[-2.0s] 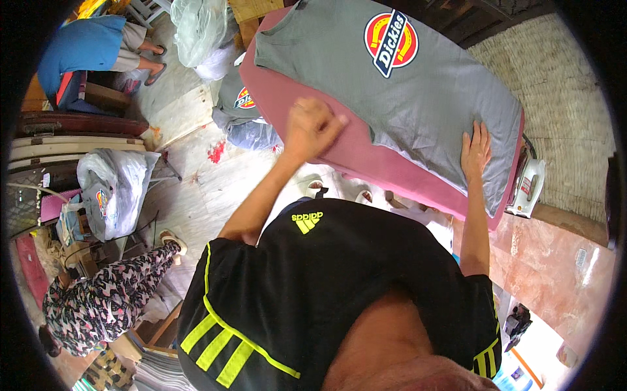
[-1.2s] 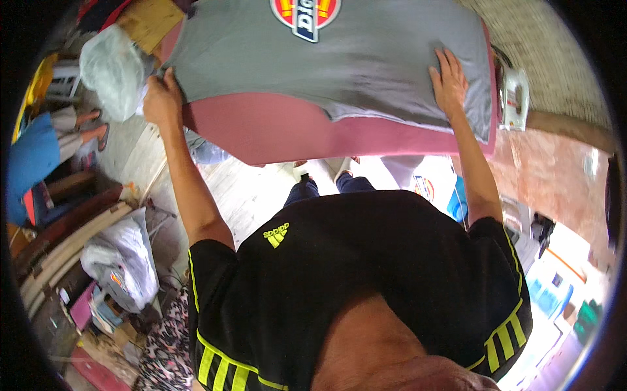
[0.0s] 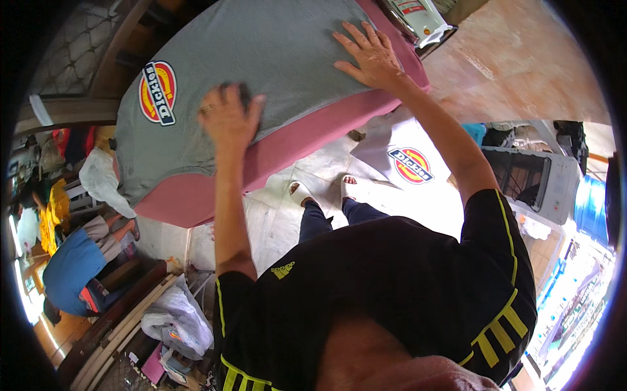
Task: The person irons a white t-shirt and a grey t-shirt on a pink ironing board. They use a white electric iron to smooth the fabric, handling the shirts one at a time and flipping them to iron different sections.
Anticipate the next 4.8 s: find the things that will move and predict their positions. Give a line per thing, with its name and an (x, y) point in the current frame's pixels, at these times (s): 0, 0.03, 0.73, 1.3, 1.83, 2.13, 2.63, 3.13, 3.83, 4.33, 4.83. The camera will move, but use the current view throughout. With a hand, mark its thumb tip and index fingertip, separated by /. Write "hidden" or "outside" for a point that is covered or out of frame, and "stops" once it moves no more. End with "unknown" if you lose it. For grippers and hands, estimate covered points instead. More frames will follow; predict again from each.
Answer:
white electric iron: (416, 18) (416, 18) (416, 18) (416, 18) (416, 18) (416, 18) (414, 20) outside (393, 57) (307, 13) (243, 44)
left hand: (260, 99)/(237, 82) (269, 97)/(245, 78) (196, 127)/(170, 118) (133, 178)/(122, 172) (300, 78)/(277, 50) (399, 106)/(397, 72) (342, 84)/(316, 55) (329, 98)/(300, 71) (322, 97)/(293, 71) (320, 100)/(281, 80) (246, 148)/(219, 147)
right hand: (338, 62)/(341, 32) (338, 61)/(343, 31) (248, 49)/(245, 26) (263, 25)/(252, 5) (321, 75)/(311, 42) (415, 7)/outside (416, 7)/(421, 15) outside (393, 39)/(397, 28) outside (229, 37)/(239, 26)

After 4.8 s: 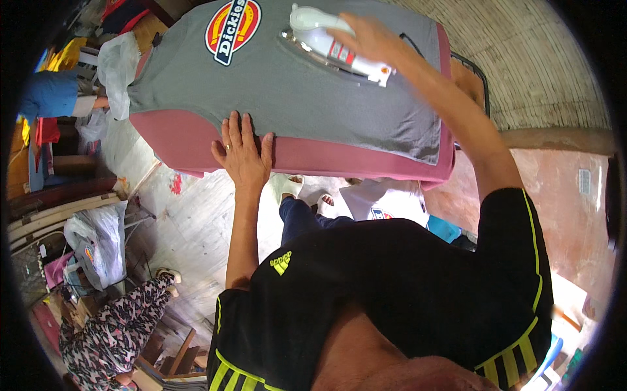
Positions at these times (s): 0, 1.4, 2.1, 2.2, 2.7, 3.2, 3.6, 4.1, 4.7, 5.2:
grey Dickies sleeveless t-shirt: (289, 73) (289, 73) (317, 55) (323, 54) (316, 47) (304, 40) (325, 49) (307, 61) (303, 50) (299, 50)
white electric iron: (333, 47) (270, 110) (264, 125) (256, 123) (165, 102) (150, 103) (195, 107) (202, 114) (149, 102) (163, 102)
left hand: (270, 134)/(246, 116) (231, 131)/(224, 135) (148, 97)/(134, 100) (150, 92)/(140, 96) (143, 95)/(144, 103) (127, 115)/(133, 116) (144, 91)/(137, 94) (138, 95)/(137, 98) (136, 110)/(141, 112) (142, 88)/(143, 95)
right hand: (329, 34)/(341, 31) (255, 102)/(273, 90) (262, 121)/(276, 115) (251, 119)/(266, 113) (158, 102)/(175, 91) (140, 101)/(150, 90) (182, 103)/(202, 95) (192, 112)/(210, 104) (138, 100)/(153, 91) (154, 98)/(170, 91)

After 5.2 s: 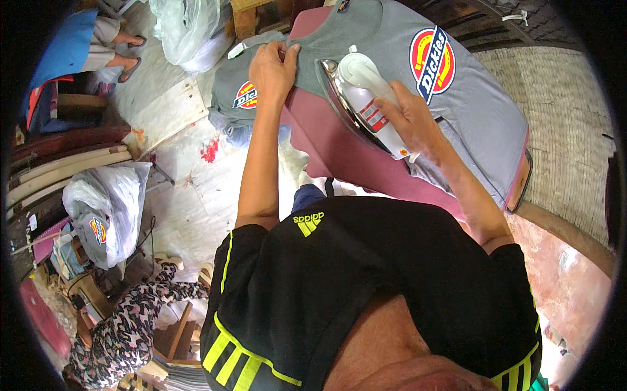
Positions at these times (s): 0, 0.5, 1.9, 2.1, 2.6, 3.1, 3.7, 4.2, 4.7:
white electric iron: (364, 103) (360, 83) (443, 180) (443, 177) (451, 167) (462, 161) (505, 135) (483, 199) (503, 176)
left hand: (295, 47)/(283, 55) (294, 55)/(281, 60) (396, 170)/(400, 166) (385, 157)/(392, 154) (413, 133)/(417, 114) (422, 153)/(429, 125) (436, 163)/(443, 133) (445, 154)/(448, 134) (456, 188)/(460, 159)
right hand: (376, 100)/(387, 101) (364, 77)/(377, 77) (450, 177)/(450, 171) (449, 176)/(448, 170) (458, 168)/(463, 165) (472, 164)/(474, 165) (516, 110)/(513, 105) (483, 211)/(487, 197) (508, 178)/(508, 170)

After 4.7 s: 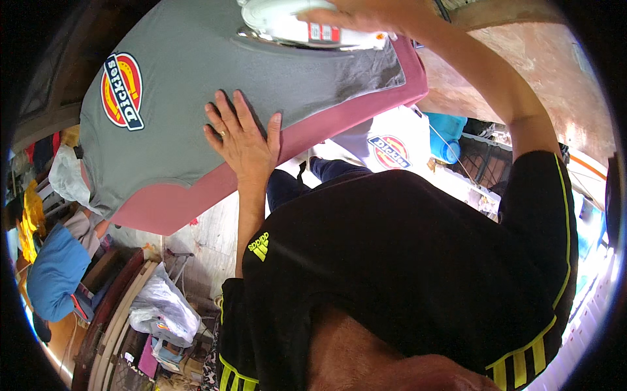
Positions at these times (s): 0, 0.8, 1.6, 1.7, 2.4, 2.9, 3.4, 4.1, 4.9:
white electric iron: (309, 26) (348, 15) outside outside outside (384, 61) (309, 84) (191, 42) outside
left hand: (271, 114)/(231, 93) (276, 117)/(240, 90) (274, 115)/(247, 82) (277, 111)/(252, 75) (273, 99)/(244, 70) (259, 99)/(220, 82) (206, 139)/(175, 136) (213, 149)/(182, 146) (182, 74)/(152, 67)
right hand: (309, 21)/(313, 7) (344, 1)/outside outside outside outside (385, 37)/(380, 18) (304, 82)/(300, 55) (162, 31)/(183, 20) outside

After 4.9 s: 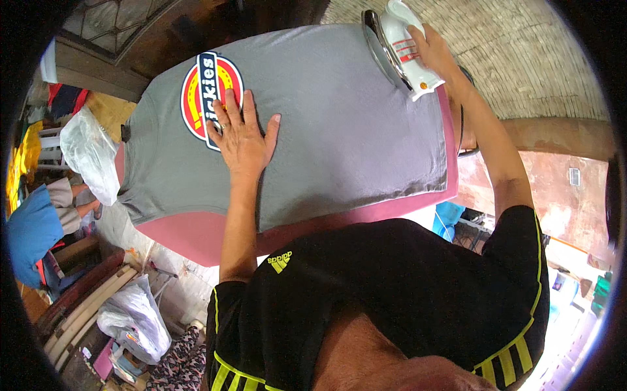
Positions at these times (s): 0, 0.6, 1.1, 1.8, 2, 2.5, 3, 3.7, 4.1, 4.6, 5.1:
grey Dickies sleeveless t-shirt: (289, 117) (289, 117) (289, 117) (289, 117) (289, 117) (289, 117) (289, 117) (289, 117) (289, 117) (314, 117) (276, 136)
white electric iron: (402, 52) (380, 133) (363, 160) (342, 191) (419, 183) (429, 116) (411, 69) (472, 156) (469, 129) (474, 118) (474, 118)
left hand: (277, 117)/(247, 93) (275, 154)/(250, 130) (272, 220)/(259, 212) (263, 205)/(239, 191) (322, 178)/(293, 158) (337, 189)/(319, 163) (346, 201)/(340, 171) (415, 146)/(422, 130) (429, 133)/(435, 130) (438, 132)/(446, 130) (389, 144)/(395, 131)
right hand: (407, 29)/(414, 33) (381, 119)/(388, 108) (357, 141)/(360, 126) (333, 179)/(332, 157) (415, 169)/(414, 153) (430, 95)/(430, 98) (416, 37)/(417, 33) (482, 148)/(479, 140) (478, 101)/(472, 104) (451, 117)/(451, 104) (414, 159)/(407, 147)

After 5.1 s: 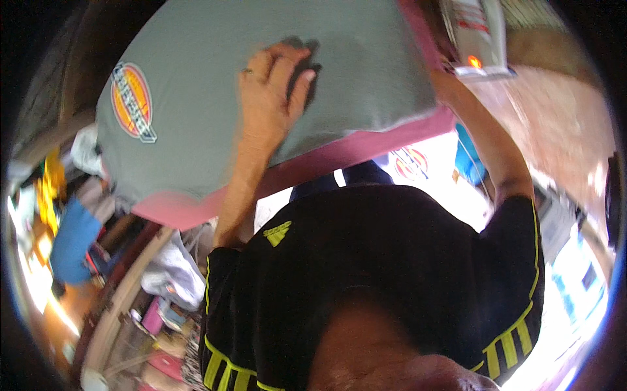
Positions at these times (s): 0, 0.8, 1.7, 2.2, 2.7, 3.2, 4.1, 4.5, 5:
grey Dickies sleeveless t-shirt: (225, 88) (226, 81) (231, 89) (263, 119) (245, 105) (272, 92) (247, 105) (265, 97) (277, 108)
left hand: (311, 74)/(309, 55) (145, 195)/(134, 182) (134, 222)/(132, 217) (172, 245)/(170, 241) (159, 219)/(149, 215) (112, 159)/(114, 157) (170, 91)/(149, 73) (159, 84)/(143, 68) outside
right hand: (399, 81)/(391, 66) (434, 116)/(423, 87) (481, 146)/(478, 136) (465, 198)/(466, 195) (407, 150)/(403, 134) (151, 50)/(151, 41) outside outside outside

